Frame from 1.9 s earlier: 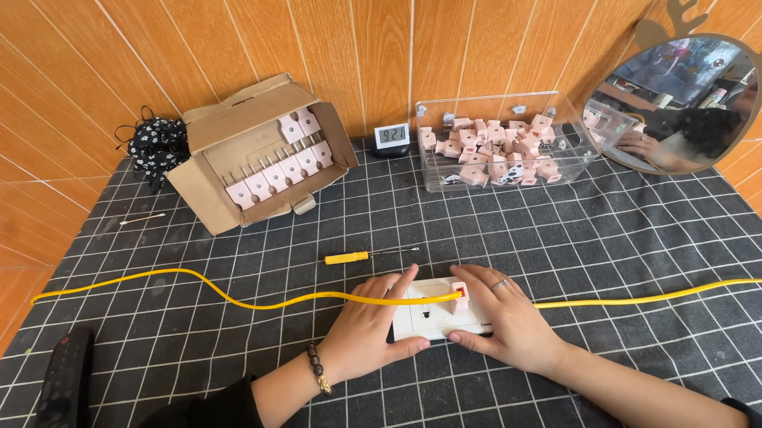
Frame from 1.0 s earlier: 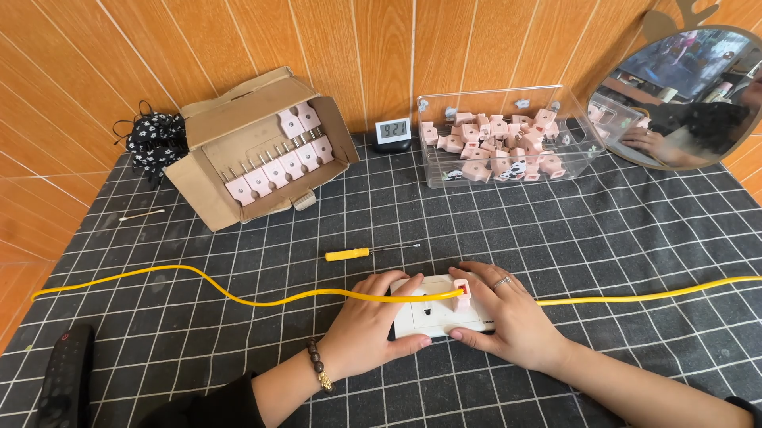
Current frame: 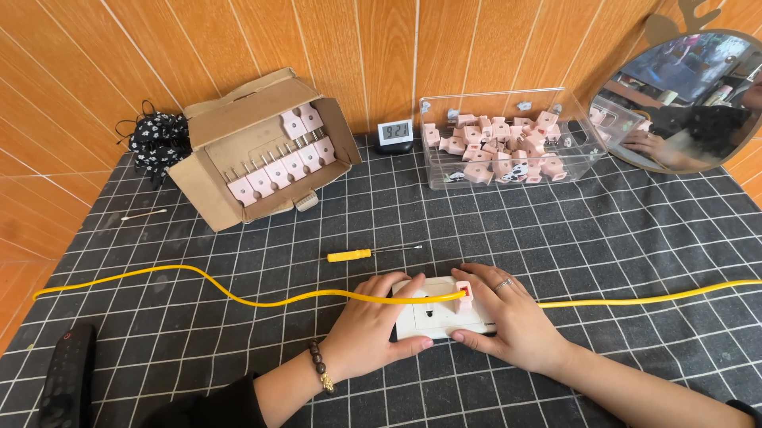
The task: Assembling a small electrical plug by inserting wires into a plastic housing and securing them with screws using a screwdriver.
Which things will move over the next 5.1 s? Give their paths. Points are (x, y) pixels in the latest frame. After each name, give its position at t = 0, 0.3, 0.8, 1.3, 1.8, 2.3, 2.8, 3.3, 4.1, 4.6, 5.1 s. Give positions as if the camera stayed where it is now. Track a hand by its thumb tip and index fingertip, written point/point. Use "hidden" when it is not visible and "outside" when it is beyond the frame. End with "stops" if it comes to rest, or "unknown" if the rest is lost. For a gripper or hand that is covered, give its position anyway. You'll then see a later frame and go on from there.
white power strip: (442, 308) (443, 307) (442, 308) (442, 308) (446, 316) (460, 326) (580, 271) (635, 250) stops
pink plug housing: (463, 297) (463, 297) (463, 297) (463, 297) (457, 313) (445, 332) (434, 298) (425, 285) (472, 279) (469, 279) (470, 270)
yellow plug cable: (249, 303) (249, 303) (249, 303) (249, 303) (249, 303) (223, 292) (209, 257) (209, 247) (240, 272) (252, 291) (248, 290)
yellow-handled screwdriver: (369, 253) (369, 253) (369, 253) (369, 253) (369, 253) (369, 253) (369, 253) (369, 253) (369, 253) (370, 254) (396, 266)
left hand: (429, 342)/(423, 275) (430, 343)/(420, 270) (430, 343)/(421, 274) (430, 343)/(421, 275) (439, 380)/(456, 343) (440, 391)/(442, 335) (432, 352)/(435, 298) (427, 334)/(427, 279) (420, 325)/(432, 309) (348, 271)/(362, 248) (378, 281)/(383, 256)
right hand: (454, 334)/(456, 271) (454, 335)/(460, 266) (453, 335)/(458, 269) (453, 335)/(454, 273) (443, 355)/(460, 273) (448, 359)/(463, 290) (569, 299)/(610, 261) (524, 296)/(520, 280) (475, 282)/(458, 273) (480, 267)/(450, 263) (484, 261)/(452, 254)

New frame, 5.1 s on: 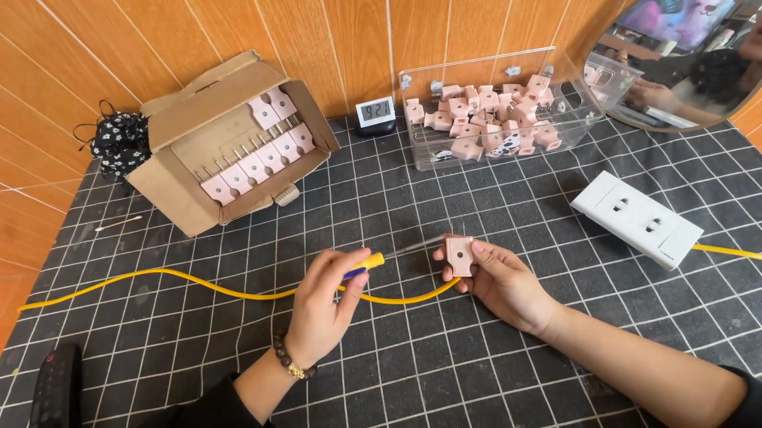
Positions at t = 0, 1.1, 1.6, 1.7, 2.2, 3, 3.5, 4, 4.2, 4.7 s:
yellow-handled screwdriver: (381, 258) (396, 276) (401, 278) (398, 279) (397, 282) (394, 281) stops
left hand: (362, 276)/(365, 250) (376, 295)/(395, 278) (385, 300)/(402, 281) (385, 296)/(400, 277) (387, 297)/(396, 278) (381, 291)/(392, 275) (375, 283)/(389, 274) (371, 278)/(387, 276) (385, 291)/(391, 268) (384, 286)/(390, 266)
right hand: (473, 245)/(441, 239) (472, 248)/(445, 237) (470, 246)/(445, 238) (472, 245)/(442, 237) (471, 248)/(442, 237) (465, 261)/(453, 243) (462, 264)/(452, 245) (458, 267)/(451, 249) (459, 265)/(453, 248) (453, 261)/(447, 243)

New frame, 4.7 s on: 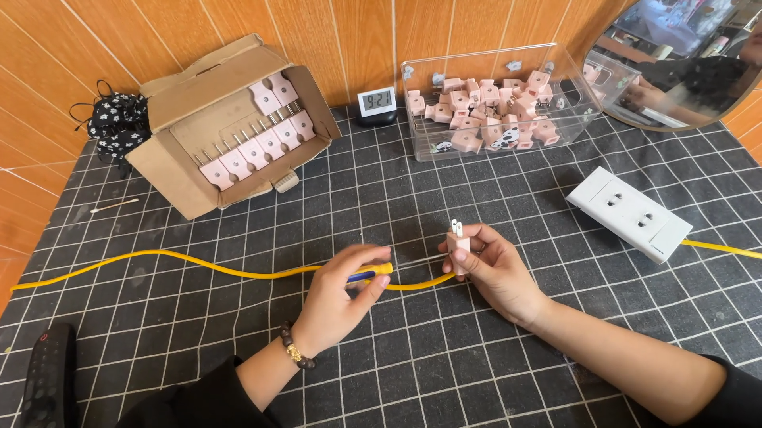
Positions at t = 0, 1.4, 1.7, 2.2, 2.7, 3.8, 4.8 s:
pink plug housing: (458, 250) (460, 250) (461, 248) (457, 252) (468, 249) (459, 245) (468, 265)
yellow-handled screwdriver: (389, 267) (390, 267) (393, 266) (387, 263) (394, 272) (390, 265) (397, 341)
left hand: (383, 274)/(389, 253) (378, 269)/(387, 258) (385, 278)/(393, 260) (378, 266)/(388, 255) (390, 278)/(396, 260) (383, 274)/(389, 259) (408, 304)/(410, 282)
right hand: (451, 251)/(445, 233) (452, 250)/(448, 233) (454, 247)/(448, 231) (452, 248)/(447, 233) (464, 234)/(457, 241) (469, 235)/(443, 228) (456, 259)/(453, 255)

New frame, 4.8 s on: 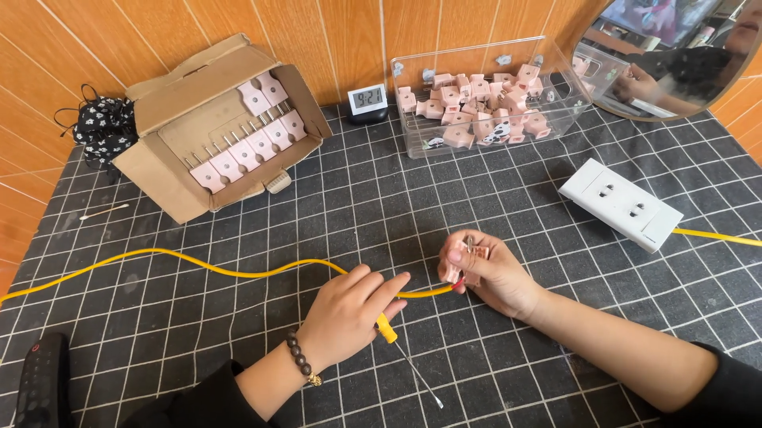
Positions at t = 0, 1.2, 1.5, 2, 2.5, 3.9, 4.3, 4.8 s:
pink plug housing: (462, 262) hidden hidden (476, 224) stops
yellow-handled screwdriver: (393, 340) (381, 347) (381, 347) (388, 339) (395, 327) (387, 267) (387, 276) (387, 266)
left hand: (403, 302)/(404, 280) (397, 297)/(393, 291) (398, 299)/(395, 292) (400, 296)/(396, 292) (405, 303)/(397, 276) (372, 278)/(391, 261) (374, 281)/(384, 266) (382, 279)/(387, 260)
right hand: (450, 256)/(446, 252) (423, 325)/(400, 273) (454, 260)/(424, 236) (468, 226)/(457, 248) (455, 244)/(441, 231) (461, 249)/(448, 241) (460, 252)/(447, 244) (456, 252)/(445, 250)

